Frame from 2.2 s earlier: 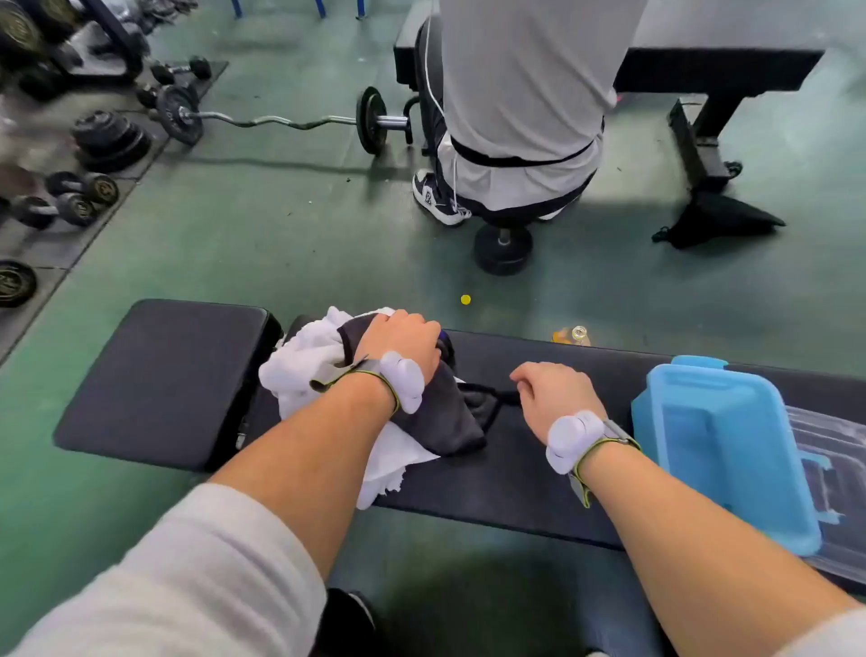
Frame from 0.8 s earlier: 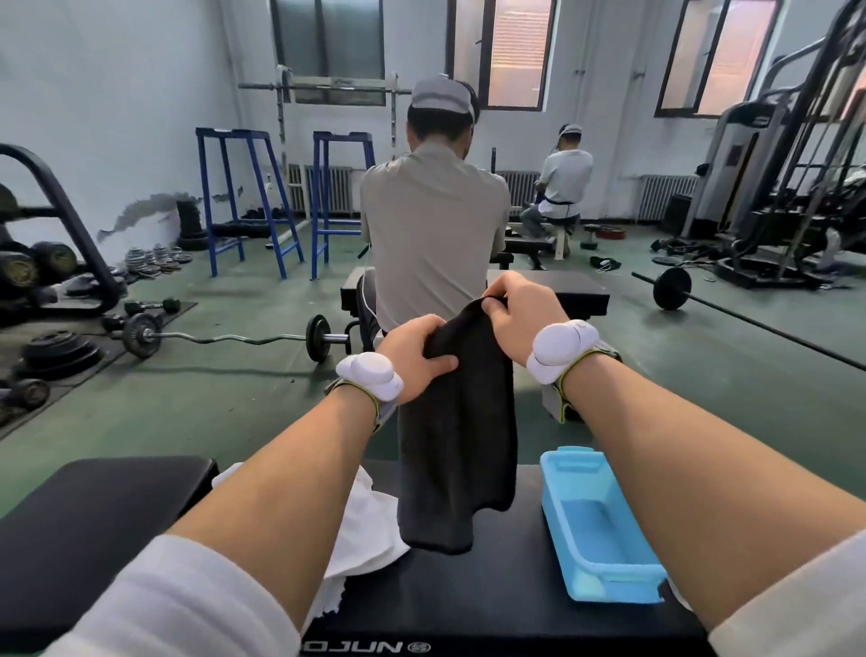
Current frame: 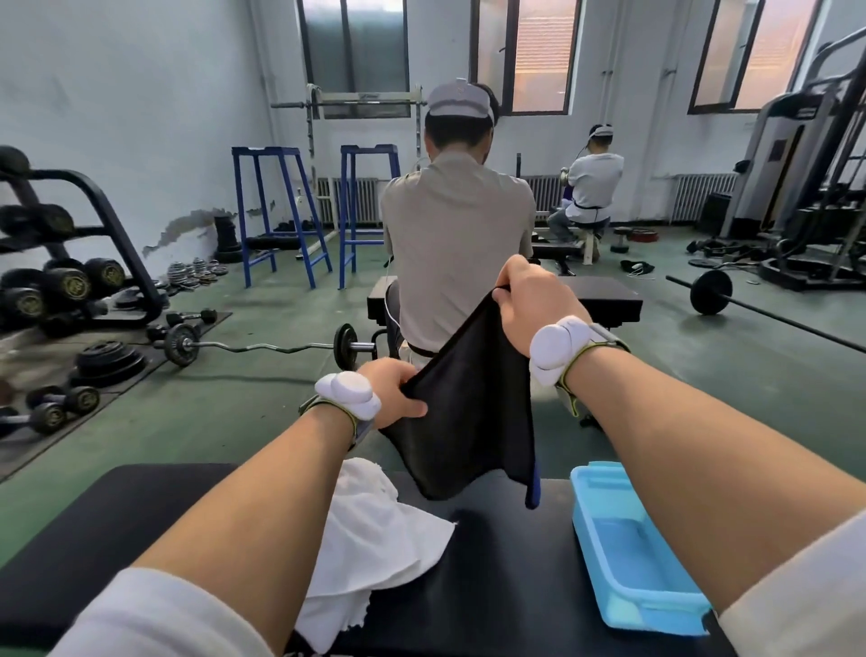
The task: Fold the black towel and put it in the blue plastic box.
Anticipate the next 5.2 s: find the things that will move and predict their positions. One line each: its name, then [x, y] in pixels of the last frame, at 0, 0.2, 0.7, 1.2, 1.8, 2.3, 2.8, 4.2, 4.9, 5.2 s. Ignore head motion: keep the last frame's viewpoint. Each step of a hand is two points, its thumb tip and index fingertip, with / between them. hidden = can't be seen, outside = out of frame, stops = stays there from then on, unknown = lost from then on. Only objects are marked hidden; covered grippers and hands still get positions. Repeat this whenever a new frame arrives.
black and blue towel: [471, 410] [471, 412] [457, 454] [486, 456] [465, 428] [495, 410] [507, 467] [486, 568] [486, 549] [496, 584]
left hand: [425, 408]/[422, 400] [399, 414]/[401, 408] [404, 347]/[402, 354] [500, 374]/[505, 356] [464, 337]/[471, 331] [446, 338]/[447, 349] [460, 374]/[460, 371] [453, 564]/[439, 549] [462, 580]/[457, 576] [474, 603]/[459, 581]
right hand: [498, 288]/[505, 286] [532, 279]/[533, 281] [532, 347]/[528, 348] [503, 351]/[492, 346] [511, 379]/[524, 386] [519, 317]/[525, 328] [525, 350]/[550, 361] [526, 572]/[536, 553] [520, 579]/[519, 571] [522, 552]/[525, 549]

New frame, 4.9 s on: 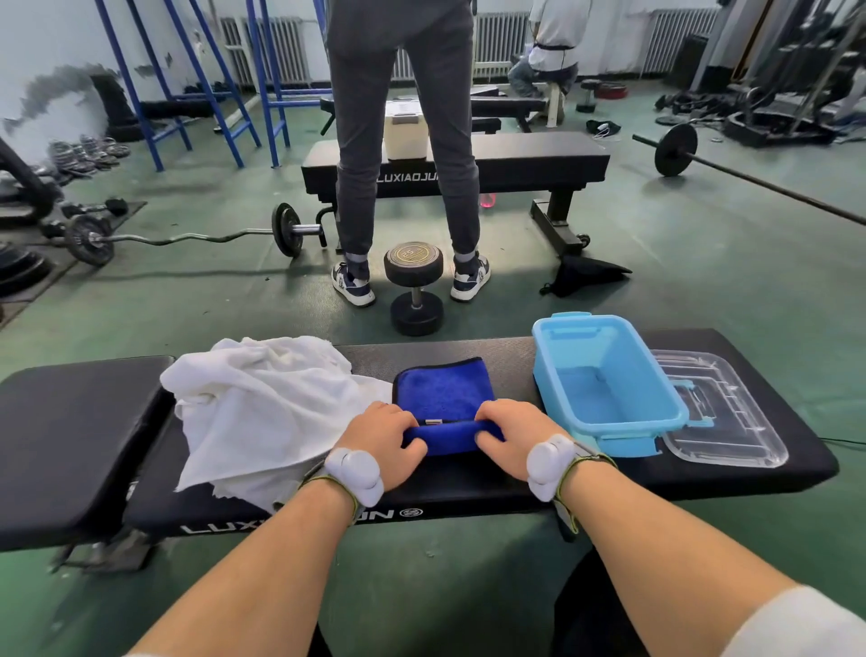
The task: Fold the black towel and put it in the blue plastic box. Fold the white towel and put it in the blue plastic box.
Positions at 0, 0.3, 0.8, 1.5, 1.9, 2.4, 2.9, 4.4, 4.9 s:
black and blue towel: [444, 406] [455, 436] [457, 438] [454, 389] [564, 326] [589, 373] [557, 375] stops
off-white towel with plain edges: [277, 409] [277, 409] [277, 409] [277, 409] [277, 409] [277, 409] [277, 409] [250, 404] [341, 316]
blue plastic box: [604, 383] [604, 383] [604, 383] [604, 383] [604, 383] [604, 383] [624, 367] [539, 382] [539, 382]
left hand: [420, 437]/[416, 434] [434, 456]/[417, 438] [428, 420]/[402, 395] [435, 381]/[425, 376] [557, 280]/[554, 250] [610, 318]/[607, 288] [533, 334]/[538, 328] [283, 375]/[281, 376] [303, 286]/[293, 273]
right hand: [479, 429]/[479, 422] [481, 404]/[484, 402] [486, 427]/[515, 403] [485, 375]/[484, 366] [620, 337]/[618, 339] [648, 383]/[664, 400] [653, 373]/[650, 373] [350, 351]/[353, 349] [475, 190]/[466, 189]

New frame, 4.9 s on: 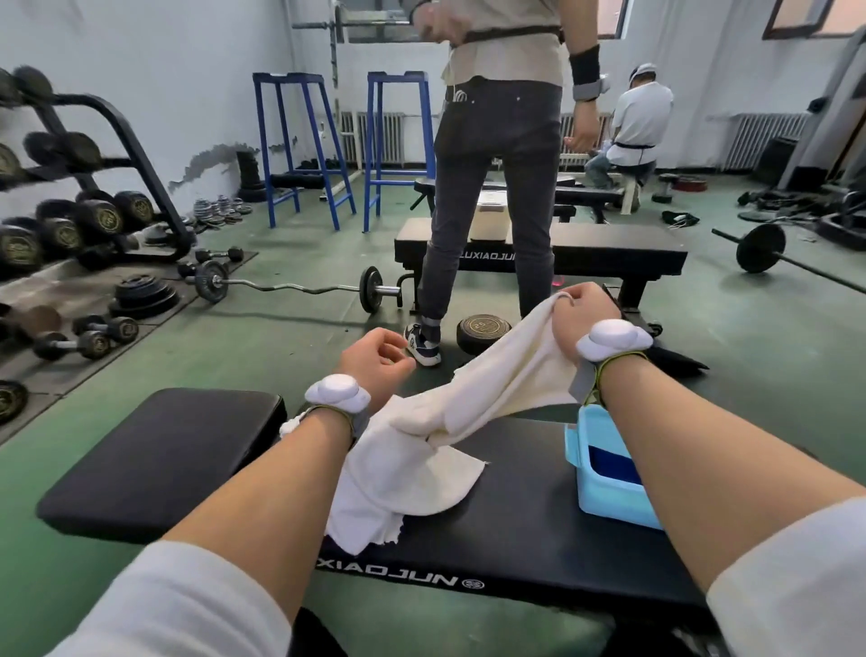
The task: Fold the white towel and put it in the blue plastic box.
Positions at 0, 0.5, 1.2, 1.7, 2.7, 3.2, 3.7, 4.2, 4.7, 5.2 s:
off-white towel with plain edges: [467, 400] [521, 403] [511, 421] [512, 423] [489, 397] [491, 404] [476, 433] [510, 427] stops
left hand: [415, 360]/[408, 348] [477, 387]/[466, 379] [472, 374]/[468, 375] [469, 378]/[467, 377] [412, 368]/[417, 367] [425, 366]/[441, 363] [407, 337]/[406, 344] [483, 346]/[480, 344] [496, 347]/[501, 361] [516, 341]/[512, 352]
right hand: [569, 298]/[559, 294] [585, 313]/[578, 319] [546, 325]/[537, 311] [528, 314]/[539, 331] [568, 325]/[570, 311] [520, 342]/[535, 366] [553, 353]/[545, 342] [516, 344]/[515, 325] [510, 330]/[514, 314] [520, 314]/[509, 307]

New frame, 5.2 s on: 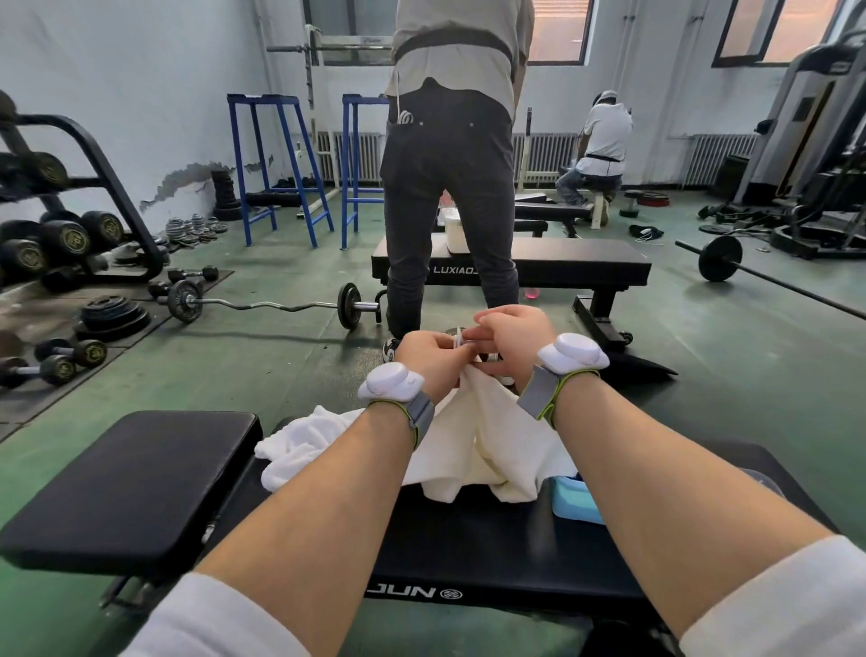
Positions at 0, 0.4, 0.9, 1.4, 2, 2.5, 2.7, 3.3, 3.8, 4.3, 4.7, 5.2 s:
off-white towel with plain edges: [484, 440] [442, 389] [409, 375] [398, 358] [405, 377] [408, 346] [418, 367] [434, 402] [431, 407] [431, 396] [440, 383] [450, 338]
left hand: [483, 352]/[479, 362] [442, 268]/[451, 276] [409, 225]/[416, 224] [339, 202]/[347, 205] [284, 257]/[287, 257] [261, 260]/[263, 257] [272, 271]/[277, 270] [441, 286]/[444, 290] [444, 296]/[448, 289] [383, 284]/[387, 284] [392, 293]/[396, 302] [399, 265]/[400, 263]
right hand: [486, 326]/[475, 319] [468, 315]/[447, 289] [433, 330]/[445, 327] [504, 407]/[509, 410] [558, 290]/[561, 286] [559, 237]/[553, 247] [550, 245]/[547, 254] [446, 279]/[449, 294] [478, 304]/[454, 272] [471, 291]/[480, 290] [475, 290]/[484, 292] [487, 267]/[493, 267]

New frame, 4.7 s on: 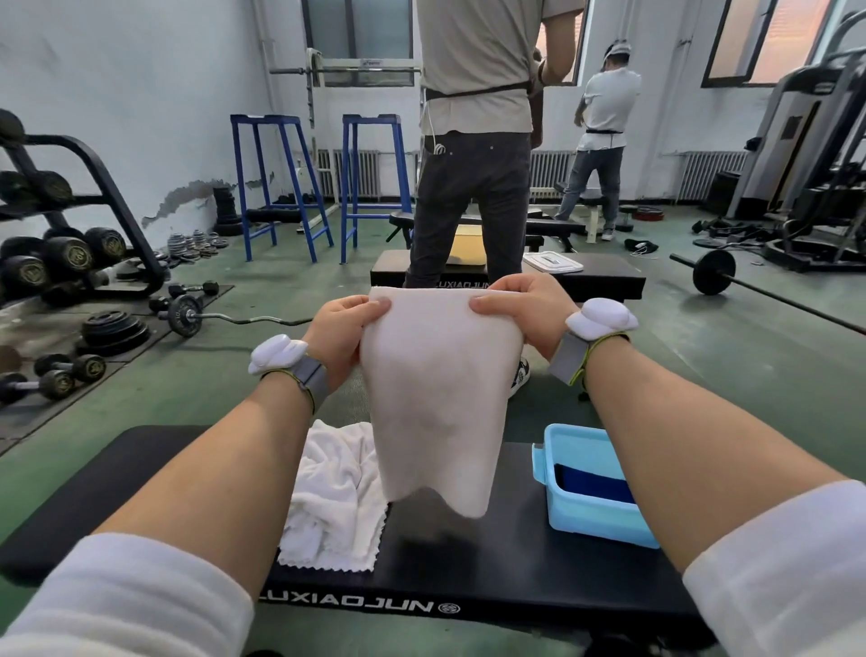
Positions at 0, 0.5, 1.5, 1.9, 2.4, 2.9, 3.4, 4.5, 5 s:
off-white towel with plain edges: [437, 396] [446, 352] [444, 517] [445, 510] [448, 511] [447, 506] [452, 520] [447, 536] [448, 540]
left hand: [390, 309]/[394, 317] [398, 282]/[398, 280] [398, 515]/[383, 530] [403, 528]/[394, 510] [396, 530]/[383, 494] [396, 580]/[418, 526] [415, 512]/[408, 512] [444, 532]/[443, 499] [441, 529]/[437, 495]
right hand: [470, 305]/[478, 308] [481, 284]/[488, 283] [474, 526]/[485, 528] [474, 510]/[491, 499] [492, 529]/[500, 495] [486, 562]/[476, 531] [486, 522]/[498, 507] [461, 524]/[458, 496] [459, 528]/[462, 495]

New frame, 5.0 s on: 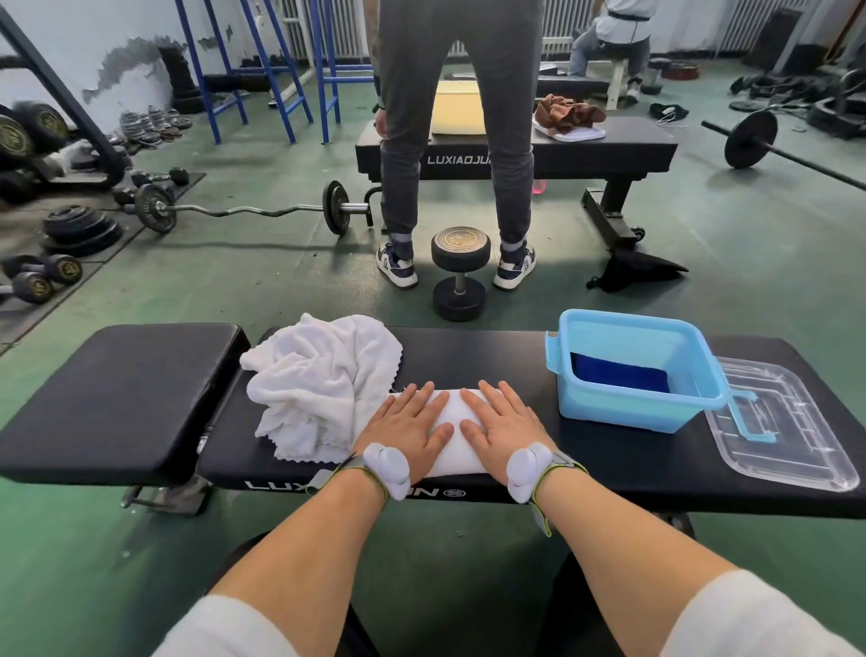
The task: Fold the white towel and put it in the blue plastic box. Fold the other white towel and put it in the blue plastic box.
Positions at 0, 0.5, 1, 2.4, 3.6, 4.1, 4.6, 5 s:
off-white towel with plain edges: [453, 432] [449, 436] [471, 359] [669, 343] [633, 366] [615, 364] stops
left hand: [445, 422]/[440, 388] [400, 433]/[385, 438] [428, 365]/[417, 365] [596, 337]/[608, 322] [578, 370]/[584, 359] [566, 319]/[559, 316] [331, 414]/[341, 397] [302, 418]/[308, 413]
right hand: [465, 420]/[467, 387] [501, 409]/[517, 414] [509, 326]/[522, 344] [687, 345]/[665, 314] [646, 377]/[638, 363] [591, 320]/[585, 323] [404, 390]/[400, 391] [372, 442]/[362, 422]

